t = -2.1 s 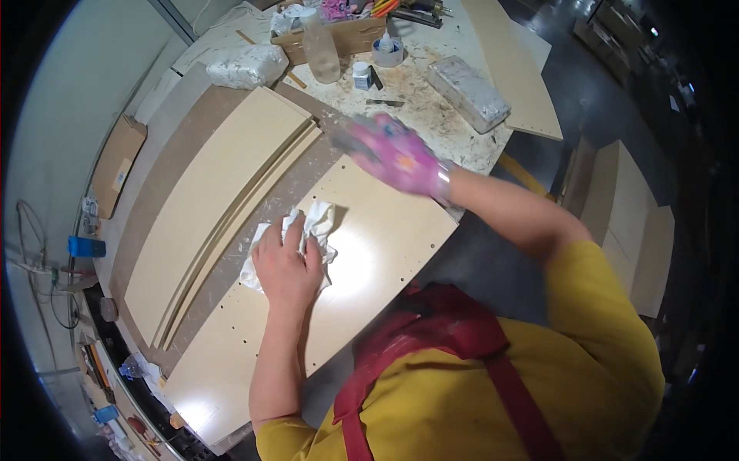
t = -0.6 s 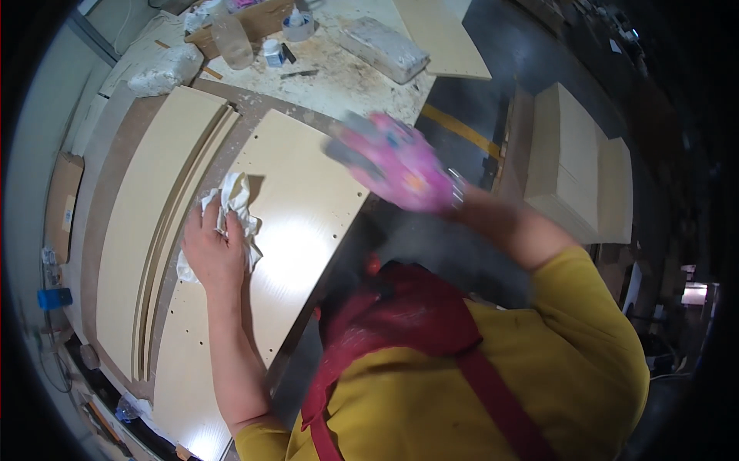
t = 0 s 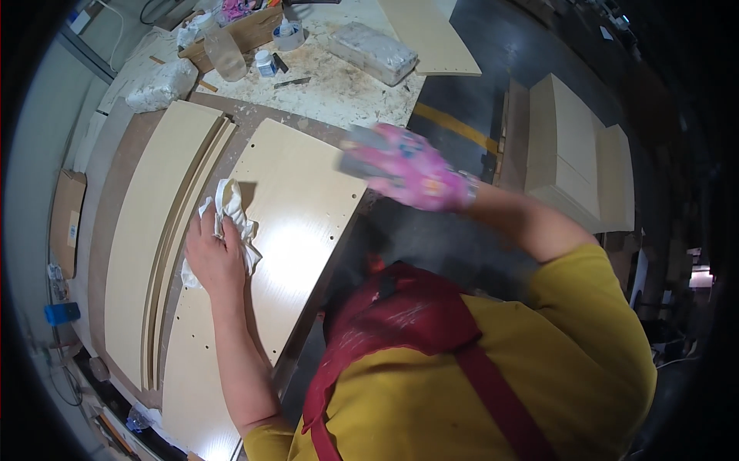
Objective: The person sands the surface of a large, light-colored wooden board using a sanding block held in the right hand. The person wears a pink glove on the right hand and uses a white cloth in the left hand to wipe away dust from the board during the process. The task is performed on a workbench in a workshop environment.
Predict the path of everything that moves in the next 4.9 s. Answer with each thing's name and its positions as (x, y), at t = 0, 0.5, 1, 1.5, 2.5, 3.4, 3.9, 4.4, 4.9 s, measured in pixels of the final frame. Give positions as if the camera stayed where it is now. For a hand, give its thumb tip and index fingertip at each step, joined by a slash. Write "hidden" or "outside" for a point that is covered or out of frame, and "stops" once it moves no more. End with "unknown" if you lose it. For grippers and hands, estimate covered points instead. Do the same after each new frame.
gray sanding block: (358, 159) (394, 119) (320, 149) (252, 113) (174, 287) (159, 413) (156, 395) (166, 441) outside
white cloth: (226, 227) (223, 230) (228, 229) (229, 230) (252, 339) (232, 404) (232, 401) (232, 402) (197, 409)
light wooden board: (261, 265) (271, 260) (262, 254) (262, 259) (210, 352) (207, 399) (204, 395) (206, 406) (191, 405)
left hand: (224, 219)/(211, 202) (222, 224)/(211, 208) (228, 226)/(217, 209) (228, 225)/(217, 207) (269, 331)/(252, 317) (256, 409)/(234, 400) (254, 409)/(234, 396) (246, 407)/(222, 393) (246, 411)/(229, 397)
right hand: (372, 187)/(352, 153) (394, 133)/(390, 106) (335, 176)/(310, 144) (265, 132)/(247, 110) (190, 295)/(170, 277) (172, 421)/(158, 408) (159, 401)/(150, 382) (186, 446)/(173, 445) outside

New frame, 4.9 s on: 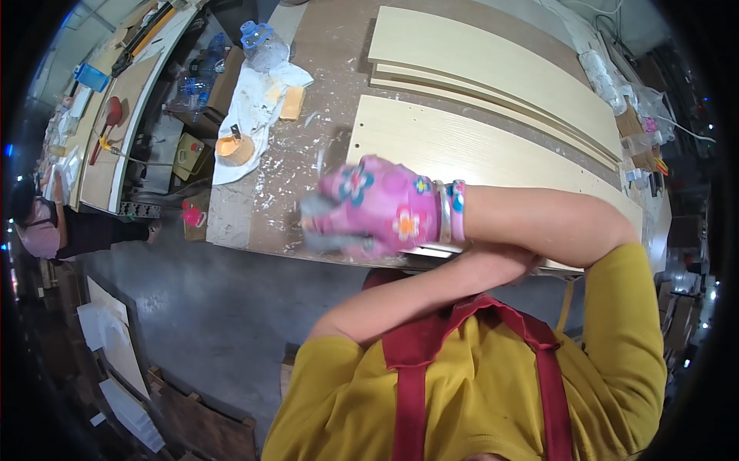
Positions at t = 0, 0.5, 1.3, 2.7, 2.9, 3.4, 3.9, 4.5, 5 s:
gray sanding block: (323, 227) (526, 238) (438, 244) (603, 263) (640, 289) (627, 299) (624, 310) (643, 239) (659, 218)
white cloth: (457, 174) (404, 115) (388, 109) (532, 162) (532, 159) (536, 158) (606, 326) (499, 139) (567, 109)
light wooden board: (502, 179) (506, 199) (538, 218) (591, 227) (587, 225) (579, 220) (623, 242) (616, 228) (654, 221)
left hand: (535, 260)/(542, 238) (429, 104)/(423, 87) (394, 100)/(392, 83) (535, 158)/(542, 143) (534, 158)/(541, 144) (538, 159)/(542, 144) (605, 334)/(607, 330) (512, 154)/(500, 121) (565, 103)/(577, 89)
right hand: (347, 222)/(309, 196) (535, 276)/(529, 224) (449, 273)/(437, 245) (590, 273)/(604, 256) (632, 290)/(643, 287) (628, 303)/(630, 302) (631, 317)/(626, 308) (648, 246)/(644, 233) (667, 218)/(664, 213)

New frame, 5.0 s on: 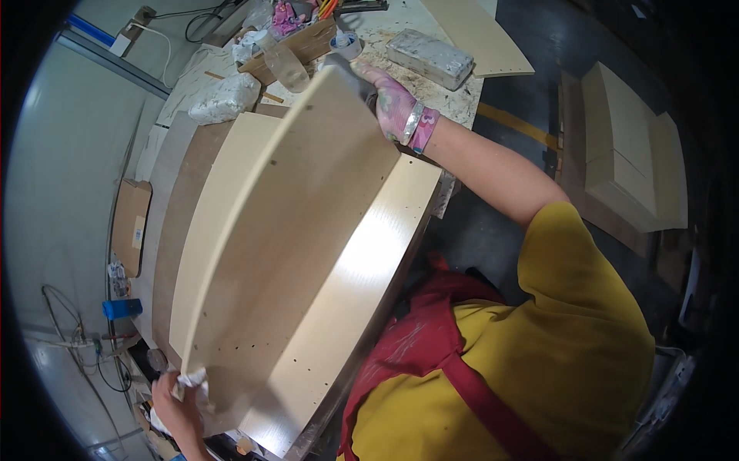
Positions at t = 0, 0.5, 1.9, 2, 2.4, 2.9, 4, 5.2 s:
gray sanding block: (356, 78) (379, 104) (322, 127) (385, 155) (334, 126) (461, 116) (421, 120) (349, 364)
white cloth: (194, 390) (302, 424) (280, 257) (282, 257) (281, 255) (280, 254) (287, 242) (274, 246)
light wooden board: (283, 236) (326, 285) (327, 275) (328, 274) (336, 278) (341, 254) (329, 277) (322, 291)
left hand: (192, 390)/(179, 380) (327, 407)/(318, 403) (285, 243)/(276, 239) (284, 244)/(275, 239) (284, 241)/(275, 236) (282, 242)/(273, 236) (293, 230)/(282, 226) (272, 232)/(260, 224)
right hand: (355, 58)/(349, 62) (382, 108)/(383, 85) (338, 146)/(327, 115) (400, 179)/(380, 144) (347, 149)/(331, 121) (460, 126)/(452, 105) (427, 128)/(432, 106) (367, 369)/(340, 353)

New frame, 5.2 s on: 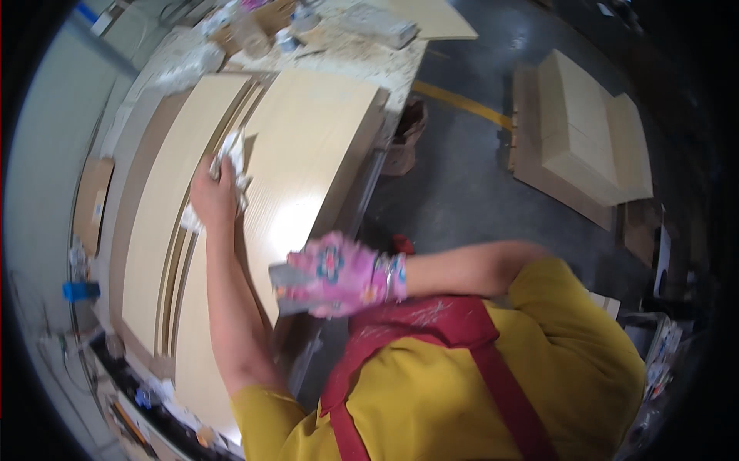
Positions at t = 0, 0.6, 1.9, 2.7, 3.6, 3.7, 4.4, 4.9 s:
gray sanding block: (294, 288) (274, 331) (174, 400) (172, 395) (172, 306) (214, 169) (298, 77) (311, 78)
white cloth: (225, 175) (186, 350) (235, 358) (236, 360) (231, 355) (230, 354) (196, 306) (187, 284)
light wooden board: (268, 213) (265, 255) (208, 376) (207, 376) (244, 299) (244, 285) (250, 237) (256, 220)
left hand: (224, 158)/(214, 155) (193, 345)/(170, 327) (237, 333)/(218, 323) (240, 341)/(224, 332) (235, 341)/(219, 333) (230, 342)/(214, 334) (178, 293)/(179, 285) (172, 282)/(165, 275)
right hand: (316, 297)/(284, 272) (304, 343)/(276, 326) (186, 396)/(175, 395) (180, 397)/(170, 386) (181, 315)/(180, 301) (217, 183)/(216, 171) (296, 78)/(291, 65) (316, 69)/(299, 67)

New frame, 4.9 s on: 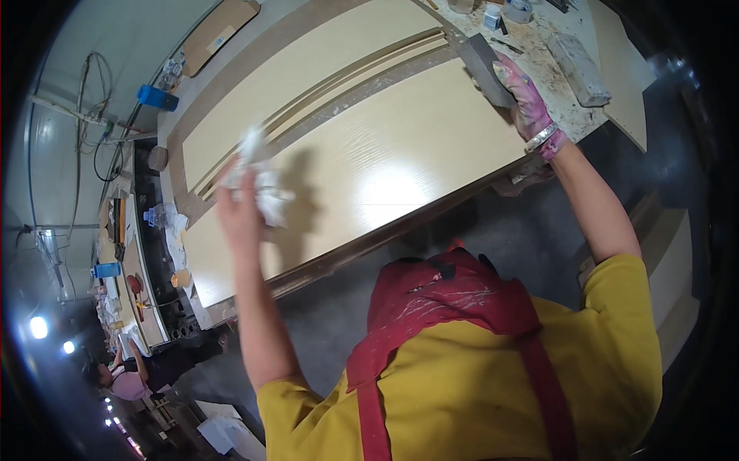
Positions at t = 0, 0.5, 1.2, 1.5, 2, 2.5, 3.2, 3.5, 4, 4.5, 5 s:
gray sanding block: (487, 71) (496, 60) (576, 81) (587, 144) (419, 218) (369, 184) (392, 192) (403, 186) (437, 164) (531, 126) (632, 98)
white cloth: (259, 179) (428, 173) (277, 229) (381, 185) (260, 178) (252, 164) (166, 94) (200, 79) (239, 70) (227, 233) (383, 163)
light wooden board: (364, 173) (317, 199) (407, 151) (407, 151) (376, 153) (358, 141) (289, 38) (293, 52) (291, 66) stops
left hand: (246, 171)/(242, 158) (442, 185)/(437, 158) (301, 228)/(274, 215) (393, 196)/(389, 172) (271, 177)/(262, 170) (269, 160)/(266, 158) (183, 80)/(184, 72) (216, 67)/(217, 66) (241, 56)/(243, 56) (226, 225)/(214, 216) (376, 155)/(378, 142)
right hand: (498, 68)/(482, 52) (519, 56)/(494, 54) (601, 80)/(581, 67) (615, 143)/(581, 123) (422, 197)/(402, 190) (378, 165)/(355, 175) (406, 172)/(376, 178) (427, 174)/(386, 169) (481, 154)/(448, 142) (565, 122)/(525, 105) (654, 111)/(624, 81)

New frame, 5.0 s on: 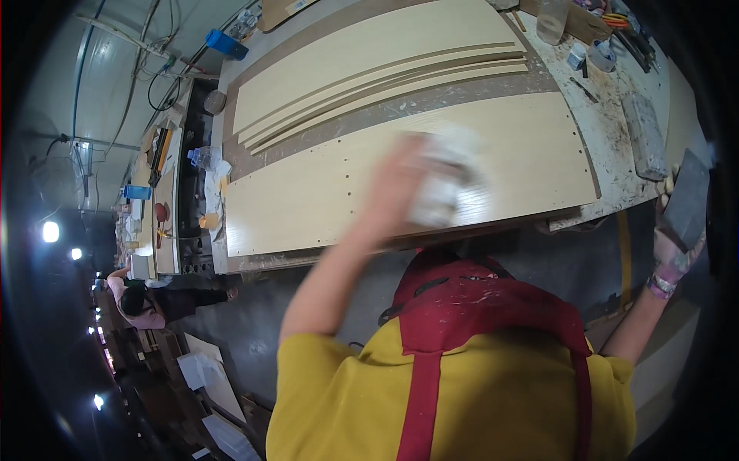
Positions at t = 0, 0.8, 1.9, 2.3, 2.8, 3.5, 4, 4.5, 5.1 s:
gray sanding block: (686, 199) (662, 192) (667, 286) (634, 226) (568, 118) (568, 136) (553, 75) (546, 94) (550, 68)
white cloth: (439, 175) (261, 240) (574, 126) (523, 134) (482, 102) (487, 104) (489, 106) (484, 106) (407, 187)
left hand: (435, 166)/(440, 153) (261, 238)/(250, 236) (581, 159)/(582, 156) (529, 132)/(524, 119) (486, 99)/(472, 88) (489, 99)/(480, 91) (492, 99)/(481, 93) (488, 101)/(477, 93) (416, 200)/(414, 190)
right hand: (700, 221)/(684, 180) (678, 196)/(659, 172) (678, 302)/(673, 268) (641, 225)/(644, 207) (564, 135)/(573, 104) (559, 158)/(566, 119) (548, 80)/(554, 68) (545, 106)/(547, 81) (545, 79)/(551, 68)

